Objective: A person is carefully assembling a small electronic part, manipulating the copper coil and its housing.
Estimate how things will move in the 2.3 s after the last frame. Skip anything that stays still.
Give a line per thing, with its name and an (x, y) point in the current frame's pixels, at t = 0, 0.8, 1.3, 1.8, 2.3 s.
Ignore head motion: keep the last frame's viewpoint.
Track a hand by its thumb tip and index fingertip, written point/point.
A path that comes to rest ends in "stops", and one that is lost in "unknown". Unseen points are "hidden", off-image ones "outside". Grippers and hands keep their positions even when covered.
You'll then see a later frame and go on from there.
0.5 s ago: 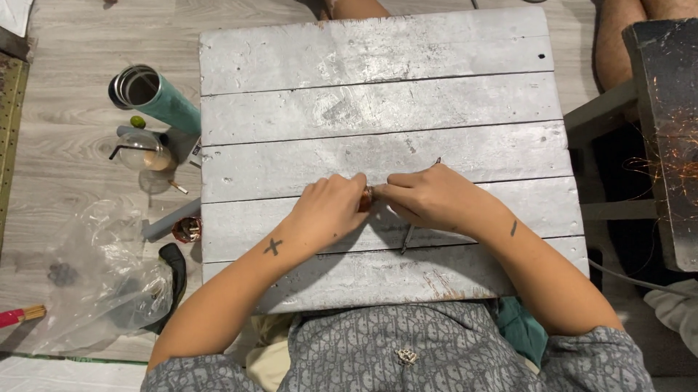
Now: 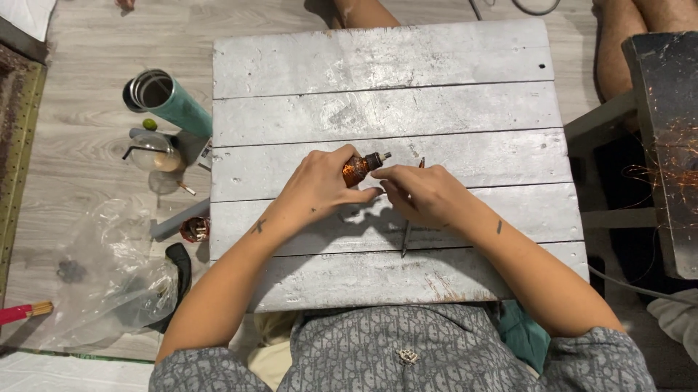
copper-wound motor armature: (358, 169) (305, 120) (300, 118) (291, 109) (254, 95)
thin metal tool with copper-colored end: (412, 209) (352, 161) (402, 133) (427, 109) (454, 94)
left hand: (377, 190)/(355, 174) (306, 98)/(318, 110) (300, 94)/(313, 108) (288, 90)/(302, 101) (242, 76)/(261, 85)
right hand: (388, 181)/(373, 175) (395, 185)/(388, 159) (451, 146)/(449, 137) (436, 122)/(427, 106) (457, 91)/(446, 86)

